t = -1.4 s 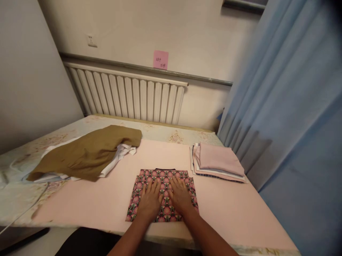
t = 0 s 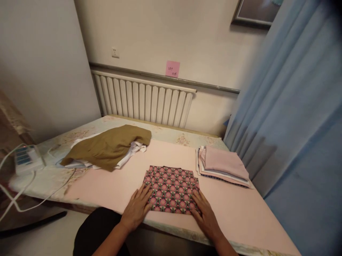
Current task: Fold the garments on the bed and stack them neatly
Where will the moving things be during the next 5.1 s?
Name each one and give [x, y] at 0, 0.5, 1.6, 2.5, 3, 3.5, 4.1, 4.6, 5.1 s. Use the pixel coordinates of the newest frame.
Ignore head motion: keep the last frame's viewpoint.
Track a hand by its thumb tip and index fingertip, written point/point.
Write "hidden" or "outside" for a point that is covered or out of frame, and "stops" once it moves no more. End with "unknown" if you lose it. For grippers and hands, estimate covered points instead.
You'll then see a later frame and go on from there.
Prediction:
pink floral patterned shirt with black collar: [171, 189] [171, 189] [171, 189] [175, 187] [194, 172] [161, 181] [165, 185] [175, 193] [174, 193]
left hand: [150, 204]/[153, 190] [144, 205]/[151, 196] [139, 207]/[150, 197] [150, 211]/[157, 203] [184, 206]/[185, 206] [176, 206]/[177, 203] [177, 202]/[178, 206] [146, 190]/[146, 186] [152, 180]/[150, 184]
right hand: [193, 209]/[191, 194] [197, 212]/[189, 203] [204, 216]/[200, 215] [193, 188]/[193, 182] unknown

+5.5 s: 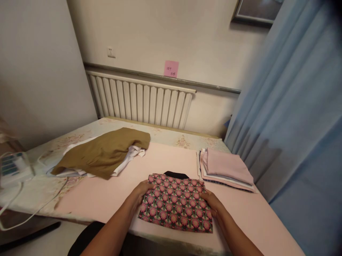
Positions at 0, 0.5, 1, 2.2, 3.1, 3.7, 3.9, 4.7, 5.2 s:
pink floral patterned shirt with black collar: [176, 202] [170, 185] stops
left hand: [158, 186]/[158, 184] [154, 173]/[153, 173] [145, 195]/[145, 189] [155, 196]/[155, 184] [143, 200]/[143, 190] stops
right hand: [198, 194]/[197, 191] [195, 181]/[194, 180] [202, 196]/[200, 192] [187, 201]/[187, 190] [196, 202]/[196, 193] stops

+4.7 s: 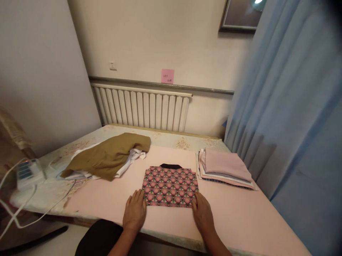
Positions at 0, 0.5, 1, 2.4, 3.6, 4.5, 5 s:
left hand: [142, 200]/[144, 191] [142, 200]/[144, 191] [142, 200]/[144, 191] [142, 201]/[144, 191] [173, 193]/[171, 184] [167, 195]/[166, 185] [154, 195]/[153, 184]
right hand: [193, 200]/[194, 193] [193, 200]/[194, 193] [193, 200]/[194, 193] [194, 200]/[195, 192] [193, 201]/[194, 192] [185, 212]/[179, 199] [188, 209]/[186, 197]

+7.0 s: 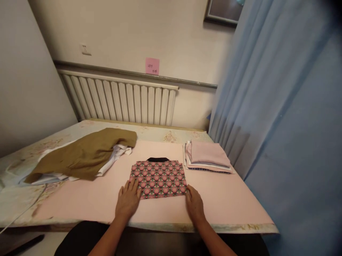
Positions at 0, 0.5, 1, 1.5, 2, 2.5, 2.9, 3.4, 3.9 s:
pink floral patterned shirt with black collar: [158, 178] [158, 178] [158, 178] [158, 178] [158, 178] [158, 180] [157, 178] [183, 150] [211, 142]
left hand: [140, 190]/[138, 180] [140, 190]/[138, 180] [139, 190]/[138, 180] [139, 190]/[138, 180] [139, 189]/[137, 180] [136, 179]/[133, 183] [141, 171]/[143, 176] [169, 145]/[168, 142] [197, 139]/[196, 134]

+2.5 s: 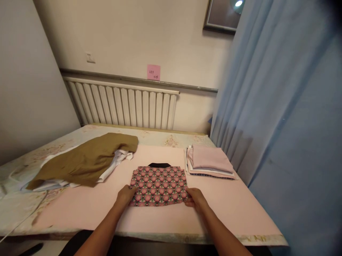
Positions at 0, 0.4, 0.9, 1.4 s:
pink floral patterned shirt with black collar: [159, 186] [158, 184] [186, 154] [214, 146]
left hand: [137, 186]/[134, 190] [142, 177]/[144, 182] [170, 151]/[169, 147] [198, 144]/[197, 139]

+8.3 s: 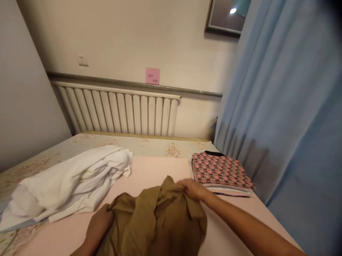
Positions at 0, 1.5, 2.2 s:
olive green shirt: [152, 222] [160, 215] [162, 215]
left hand: [112, 209]/[114, 211] [113, 255]/[118, 243] [142, 252]/[148, 234]
right hand: [183, 188]/[178, 185] [209, 237]/[203, 229] outside/[209, 251]

